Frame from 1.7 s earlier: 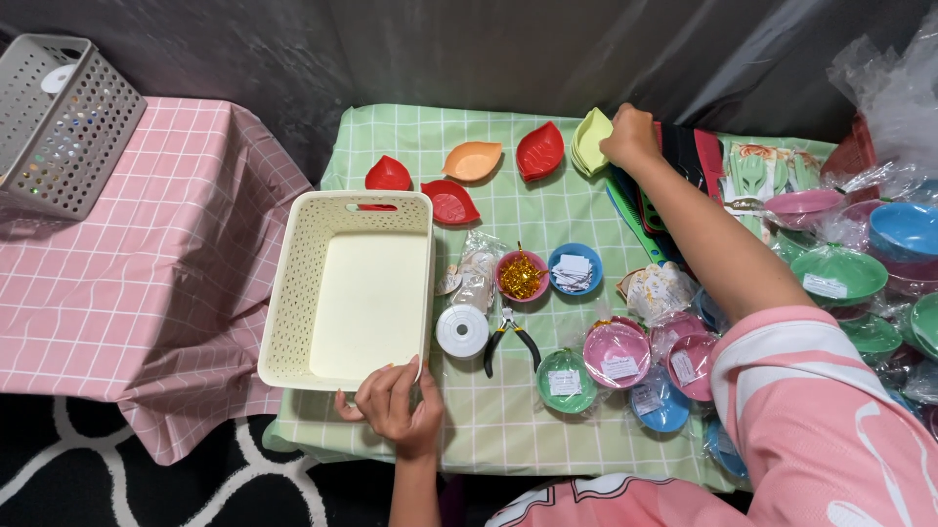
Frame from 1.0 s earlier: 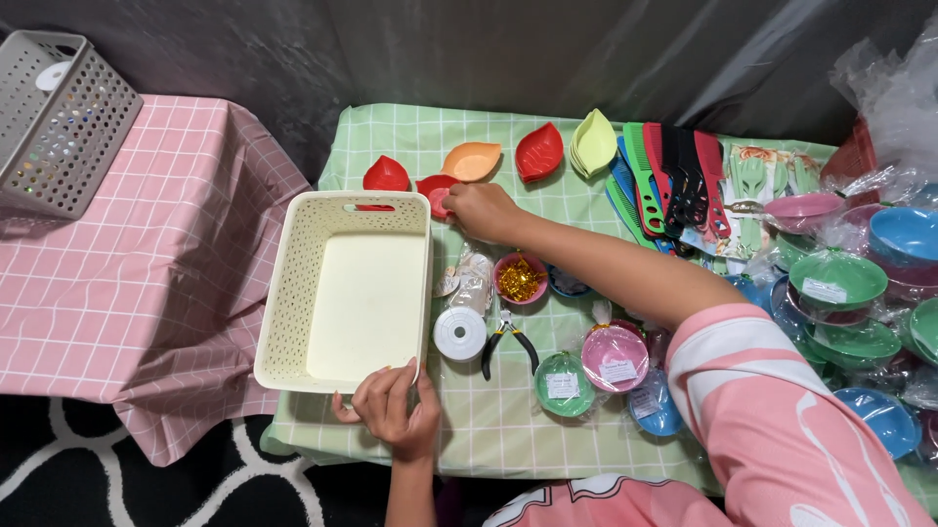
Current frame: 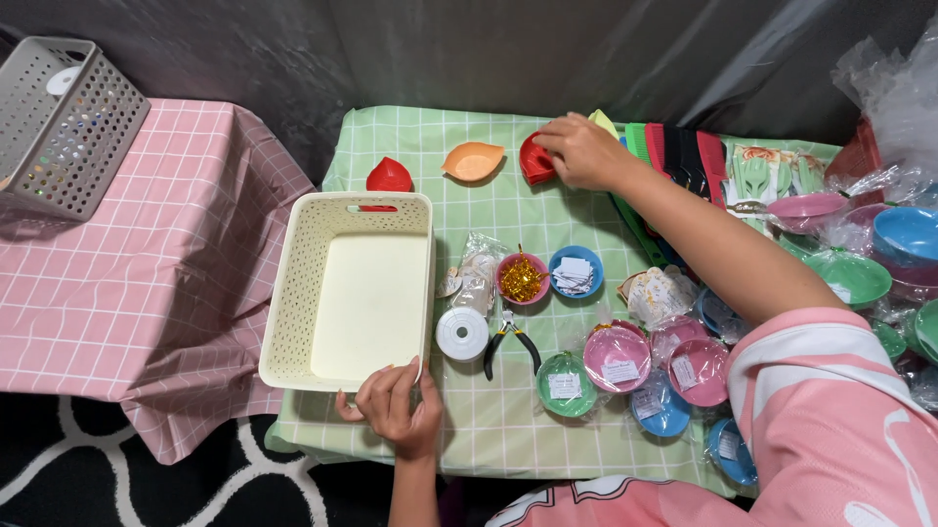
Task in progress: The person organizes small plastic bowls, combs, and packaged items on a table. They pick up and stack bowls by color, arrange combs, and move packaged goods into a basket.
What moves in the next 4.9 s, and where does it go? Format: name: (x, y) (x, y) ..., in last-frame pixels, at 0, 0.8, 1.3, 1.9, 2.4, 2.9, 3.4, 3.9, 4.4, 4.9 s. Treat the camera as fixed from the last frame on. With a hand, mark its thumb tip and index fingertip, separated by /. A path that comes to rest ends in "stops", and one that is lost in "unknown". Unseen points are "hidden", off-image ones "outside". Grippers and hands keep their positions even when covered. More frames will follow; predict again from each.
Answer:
small bunch of red leaf dishes: (388, 180) (388, 180) (399, 196) (498, 168) (564, 233) (570, 257) (552, 253) (568, 136) (542, 147) (545, 144)
left hand: (418, 361)/(419, 365) (419, 363)/(417, 367) (419, 362)/(419, 366) (434, 367)/(415, 350) (534, 226)/(536, 198) (537, 242)/(563, 238) (543, 248)/(542, 243) (549, 263)/(542, 243) (549, 269)/(533, 247) (545, 274)/(525, 255)
right hand: (551, 156)/(534, 142) (398, 191)/(371, 164) (381, 202)/(359, 205) (495, 135)/(477, 132) (563, 203)/(547, 169) (552, 252)/(553, 237) (556, 231)/(548, 228) (604, 141)/(593, 105) (561, 167)/(566, 139) (473, 192)/(472, 180)

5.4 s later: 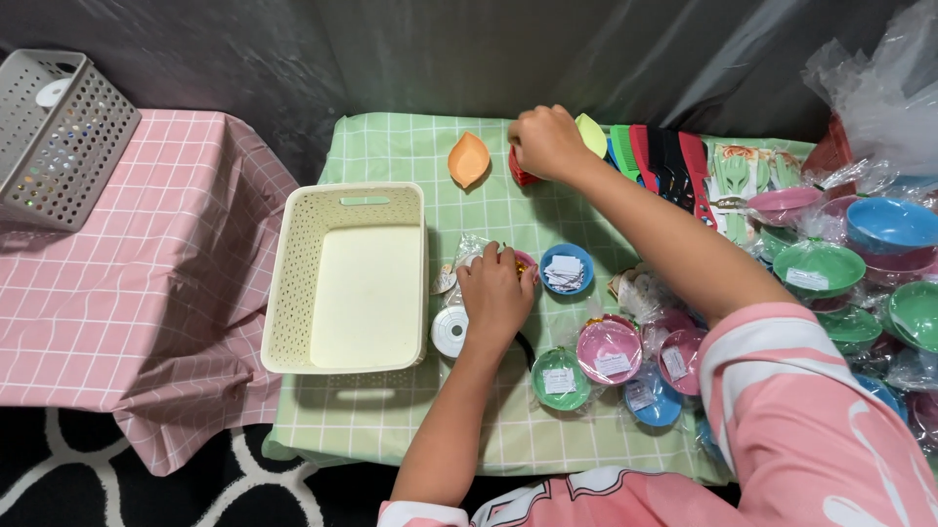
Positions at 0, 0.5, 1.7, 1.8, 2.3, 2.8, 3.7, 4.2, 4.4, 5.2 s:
small bunch of red leaf dishes: (520, 158) (530, 146) (533, 150) (533, 150) (533, 150) (532, 151) (477, 151) (469, 139) stops
stack of red leaf dishes: (520, 168) (529, 158) (534, 162) (534, 162) (534, 162) (531, 163) (478, 161) (469, 150) stops
orange leaf-shaped dish: (467, 160) (467, 160) (427, 153) (431, 154) (419, 153) stops
stack of lime-green leaf dishes: (589, 138) (589, 138) (589, 138) (589, 138) (589, 138) (589, 138) (589, 138) (589, 138) (578, 137) (509, 134)
left hand: (532, 271)/(509, 254) (520, 263)/(506, 246) (395, 361)/(394, 359) (395, 358)/(393, 358) (404, 347)/(391, 347) (402, 346)/(389, 341) (404, 345)/(389, 340) (406, 342)/(389, 341) stops
right hand: (516, 146)/(521, 145) (530, 177)/(534, 173) (446, 171)/(445, 184) (452, 172)/(453, 184) (436, 170)/(433, 178) (537, 157)/(542, 101) (492, 190)/(464, 142) (492, 171)/(475, 91) (562, 189)/(572, 152) (512, 160)/(500, 156)

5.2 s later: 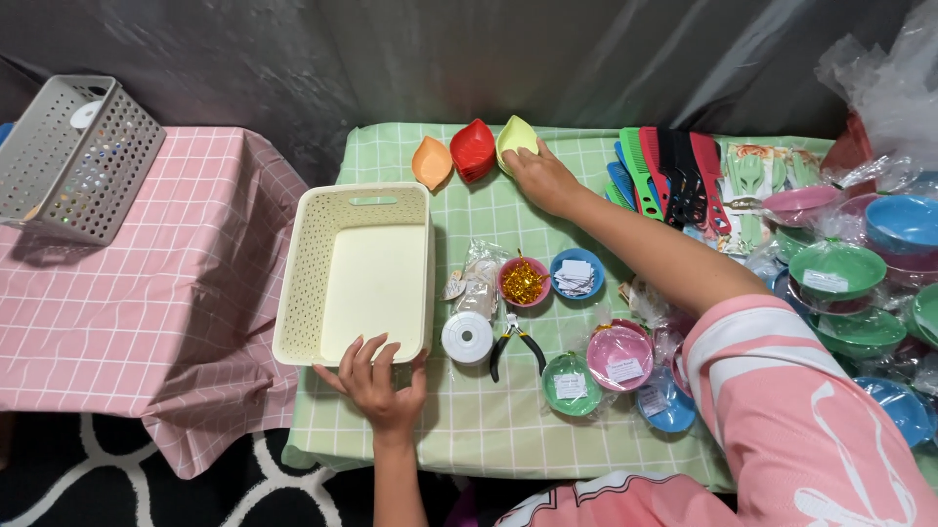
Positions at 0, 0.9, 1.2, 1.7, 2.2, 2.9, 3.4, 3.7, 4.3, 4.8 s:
stack of lime-green leaf dishes: (516, 143) (536, 147) stops
bunch of colorful combs: (670, 180) (669, 188) (664, 187) (667, 181) (655, 184) (638, 191) (651, 190) (654, 188) (658, 176) (649, 180)
pack of pink cutlery: hidden hidden hidden hidden (680, 211) (718, 181) (743, 183) stops
left hand: (420, 349)/(398, 348) (631, 211)/(616, 212) (635, 197)/(610, 203) (713, 181)/(644, 183) (673, 193)/(627, 192) (647, 193)/(619, 196) (649, 194)/(613, 194) (667, 205)/(625, 192) (701, 193)/(641, 176) (678, 203)/(616, 181)
right hand: (520, 169)/(508, 164) (707, 170)/(724, 161) (673, 194)/(703, 161) (691, 190)/(675, 165) (683, 205)/(664, 181) (714, 189)/(683, 181) (718, 196)/(715, 204) (664, 203)/(694, 167) (702, 196)/(682, 172) (682, 218)/(679, 200)

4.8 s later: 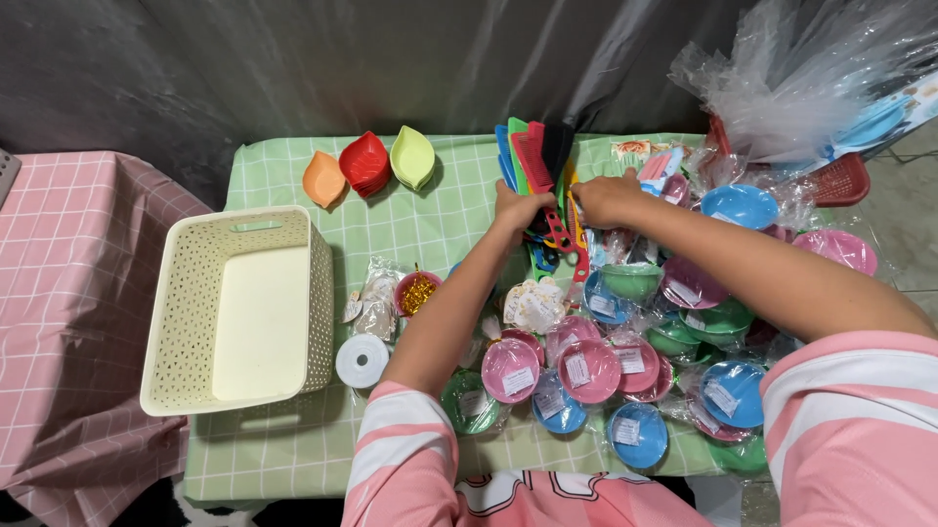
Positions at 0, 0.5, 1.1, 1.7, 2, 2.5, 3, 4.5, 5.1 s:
bunch of colorful combs: (536, 181) (493, 181) (490, 182) (499, 107) (494, 142) (502, 170) (495, 183) (477, 179) (477, 181)
yellow comb: (575, 217) (575, 217) (575, 217) (575, 217) (575, 217) (575, 217) (575, 217) (575, 217) (553, 197)
left hand: (563, 203)/(511, 182) (516, 202)/(469, 180) (504, 194)/(451, 175) (510, 159)/(478, 107) (509, 184)/(467, 126) (510, 166)/(481, 136) (492, 165)/(464, 165) (496, 243)/(476, 166) (490, 218)/(470, 186)
right hand: (577, 215)/(575, 197) (557, 235)/(569, 214) (485, 181)/(521, 162) (503, 143)/(507, 109) (496, 171)/(524, 110) (492, 148)/(511, 148) (483, 154)/(506, 167) (497, 160)/(507, 149) (546, 201)/(564, 185)

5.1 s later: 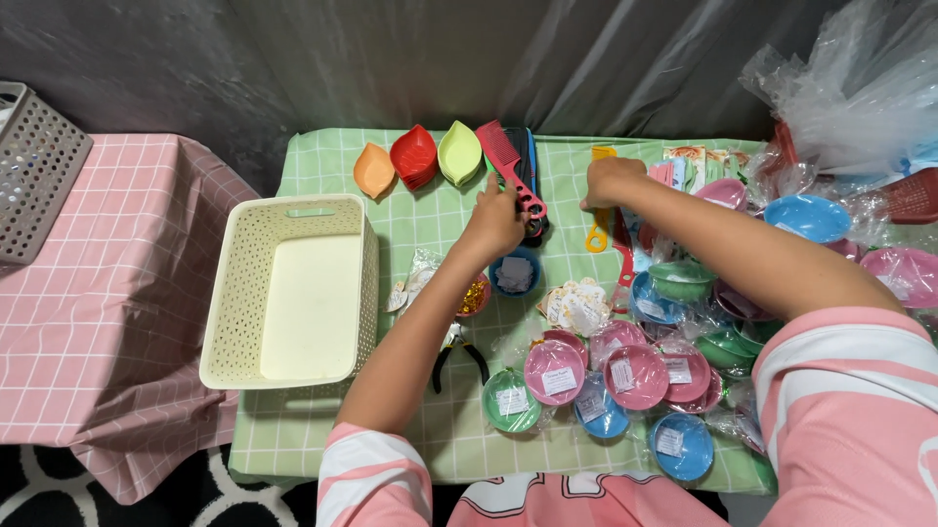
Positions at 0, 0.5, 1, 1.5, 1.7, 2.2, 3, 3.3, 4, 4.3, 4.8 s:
yellow comb: (601, 198) (569, 188) (554, 186) (570, 168) stops
red comb: (623, 255) (623, 255) (623, 255) (630, 255) (631, 255) (597, 223) (609, 197) (552, 197) (571, 197) stops
pack of pink cutlery: (664, 179) (664, 179) (664, 179) (664, 179) (663, 185) (679, 212) (679, 212) (679, 212) (699, 197) (701, 194) (669, 193)
bunch of green cutlery packs: (702, 167) (702, 167) (702, 167) (702, 167) (702, 167) (702, 167) (702, 167) (702, 167) (685, 191) (687, 191) (664, 184)
wrapped pink bowl: hidden hidden hidden hidden hidden hidden hidden hidden hidden (719, 219) (694, 216)
left hand: (526, 217)/(508, 185) (535, 300)/(551, 258) (511, 300)/(529, 265) (601, 256)/(606, 263) (608, 258)/(611, 260) (583, 244)/(594, 229) (565, 210)/(571, 194) (531, 207)/(539, 184) (685, 258)/(647, 202) (694, 246)/(634, 210) (651, 216)/(615, 204)
right hand: (582, 203)/(602, 187) (577, 208)/(599, 172) (562, 201)/(583, 196) (637, 230)/(623, 225) (646, 225)/(643, 225) (595, 224)/(613, 216) (601, 176)/(620, 162) (573, 149)/(584, 112) (693, 206)/(705, 201) (693, 206)/(731, 194) (657, 197)/(681, 163)

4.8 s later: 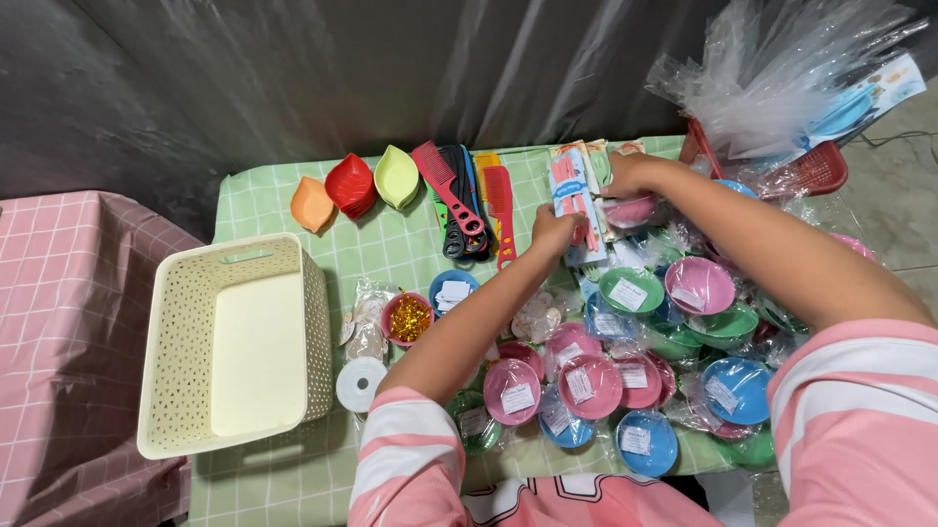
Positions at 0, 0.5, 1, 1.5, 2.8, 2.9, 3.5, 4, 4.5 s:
pack of pink cutlery: (575, 203) (571, 196) (560, 170) (544, 140) (546, 166) (546, 172) (542, 170) (529, 170) (509, 204)
bunch of green cutlery packs: (598, 184) (603, 184) (580, 165) (575, 145) (572, 164) (574, 169) (575, 175) (572, 175) (566, 184)
wrapped pink bowl: (632, 211) (639, 209) (631, 197) (608, 202) (582, 255) (582, 255) (582, 255) (582, 255) (572, 291)
left hand: (589, 217)/(555, 208) (599, 220)/(564, 216) (601, 199)/(547, 183) (579, 184)/(524, 146) (573, 188)/(527, 186) (574, 169)/(538, 184) (559, 183)/(518, 173) (566, 194)/(512, 162) (581, 321)/(573, 312)
right hand: (594, 197)/(613, 162) (616, 216)/(646, 195) (601, 162)/(607, 169) (579, 159)/(585, 131) (562, 193)/(592, 160) (564, 190)/(599, 168) (577, 160)/(603, 153) (575, 178)/(605, 160) (655, 276)/(631, 262)

